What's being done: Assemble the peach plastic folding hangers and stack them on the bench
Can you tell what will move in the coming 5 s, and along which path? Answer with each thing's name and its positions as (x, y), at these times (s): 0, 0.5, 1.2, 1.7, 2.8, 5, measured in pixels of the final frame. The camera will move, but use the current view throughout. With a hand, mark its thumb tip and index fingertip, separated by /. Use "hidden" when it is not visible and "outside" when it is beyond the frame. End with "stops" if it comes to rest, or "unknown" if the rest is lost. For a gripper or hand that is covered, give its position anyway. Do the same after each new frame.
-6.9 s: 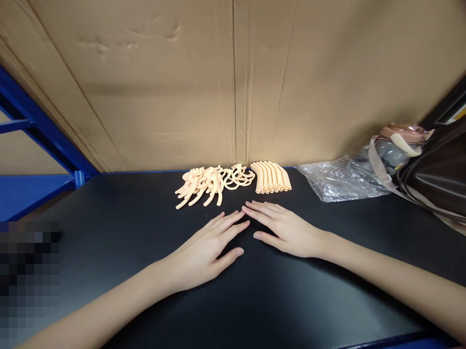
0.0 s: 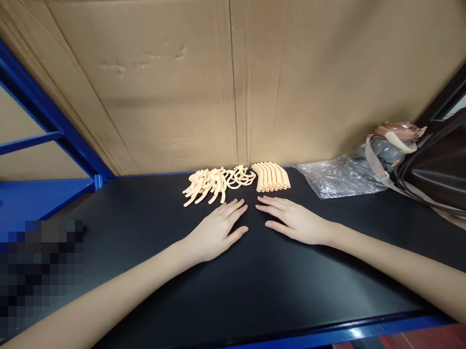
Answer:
peach plastic hanger arm: hidden hidden hidden (212, 187) (250, 211) (252, 228)
left hand: (247, 229)/(248, 207) (247, 229)/(249, 208) (217, 192)/(211, 196) (215, 195)/(210, 198) (231, 210)/(218, 217) unknown
right hand: (267, 226)/(256, 208) (269, 227)/(256, 209) (269, 227)/(257, 211) (269, 227)/(257, 211) (271, 215)/(266, 197) unknown

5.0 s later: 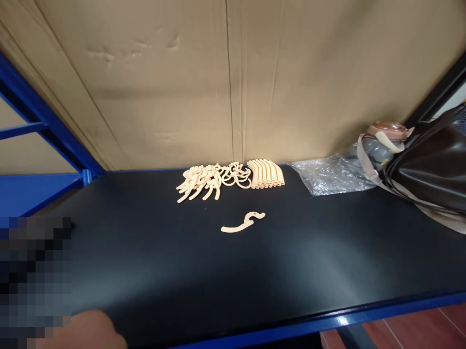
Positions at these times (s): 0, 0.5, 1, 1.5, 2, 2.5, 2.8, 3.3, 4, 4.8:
peach plastic hanger arm: hidden hidden hidden (187, 183) (187, 184) (183, 173) (208, 175) (245, 215) (244, 229) (244, 228)

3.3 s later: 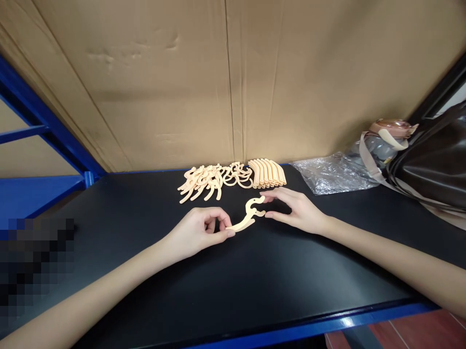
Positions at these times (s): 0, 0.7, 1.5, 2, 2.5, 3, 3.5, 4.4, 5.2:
peach plastic hanger arm: (247, 215) (246, 230) stops
peach plastic hanger hook: hidden hidden hidden hidden hidden (249, 179) (226, 211) (203, 225) (201, 222)
left hand: (236, 233)/(228, 234) (230, 241)/(224, 240) (229, 232)/(222, 229) (231, 204)/(228, 204) (248, 186)/(248, 188) (246, 188)/(246, 191) (217, 221)/(217, 220) (189, 241)/(196, 239) (200, 215)/(208, 224)
right hand: (267, 215)/(260, 198) (266, 218)/(262, 215) (267, 216)/(262, 213) (268, 212)/(263, 213) (269, 211)/(264, 212) (269, 211)/(265, 213) (269, 211)/(265, 213) (287, 176)/(280, 171) (286, 177)/(282, 177)

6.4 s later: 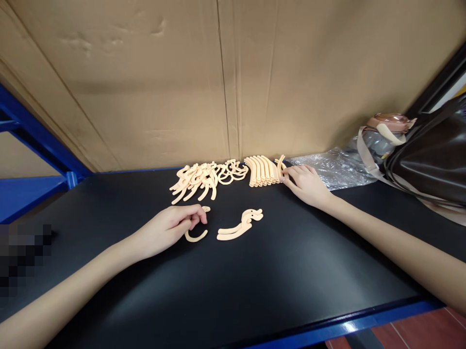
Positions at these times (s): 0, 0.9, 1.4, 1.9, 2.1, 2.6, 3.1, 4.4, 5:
peach plastic hanger hook: (194, 224) (194, 224) (195, 224) (195, 224) (195, 224) (195, 224) (196, 224) (211, 225) (216, 228)
pair of curved peach hanger body strips: (280, 167) (286, 173) (294, 170) (292, 171) (292, 171) (290, 172) (290, 173) (260, 198) (256, 204)
left hand: (194, 219)/(202, 226) (195, 220)/(201, 228) (196, 220)/(202, 228) (196, 220)/(202, 229) (197, 221)/(202, 228) (196, 221)/(203, 228) (196, 221)/(202, 228) (210, 232)/(220, 226) (223, 245)/(237, 244)
right hand: (282, 177)/(280, 176) (292, 178)/(298, 186) (306, 168)/(305, 170) (296, 172)/(299, 173) (295, 174)/(298, 175) (295, 175)/(295, 175) (291, 177)/(296, 176) (272, 202)/(265, 192) (264, 208)/(261, 200)

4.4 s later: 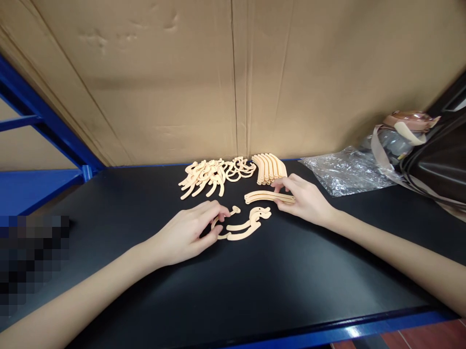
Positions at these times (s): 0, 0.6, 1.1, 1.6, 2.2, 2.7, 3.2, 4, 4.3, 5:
peach plastic hanger arm: (248, 223) (250, 226) (251, 241) (252, 251) stops
peach plastic hanger arm: (251, 230) (253, 232) (255, 247) (257, 257) (255, 262) stops
peach plastic hanger hook: (220, 220) (225, 223) (225, 227) (225, 227) (218, 231) (217, 228) (217, 209) (269, 201) (274, 193) (278, 184)
pair of curved peach hanger body strips: (269, 196) (265, 201) (262, 204) stops
left hand: (219, 227)/(228, 222) (233, 241)/(246, 240) (237, 257)/(239, 260) (235, 262)/(227, 266) (227, 239)/(227, 239) (220, 227)/(212, 226) (222, 210)/(217, 213) (274, 190)/(274, 195) (261, 185)/(261, 188) (242, 211)/(242, 211)
right hand: (280, 200)/(274, 190) (273, 205)/(270, 198) (270, 225)/(265, 217) (275, 257)/(280, 239) (274, 251)/(277, 237) (274, 221)/(277, 223) (274, 219)/(267, 213) (274, 232)/(259, 219) (276, 224)/(266, 220) (277, 203)/(272, 201)

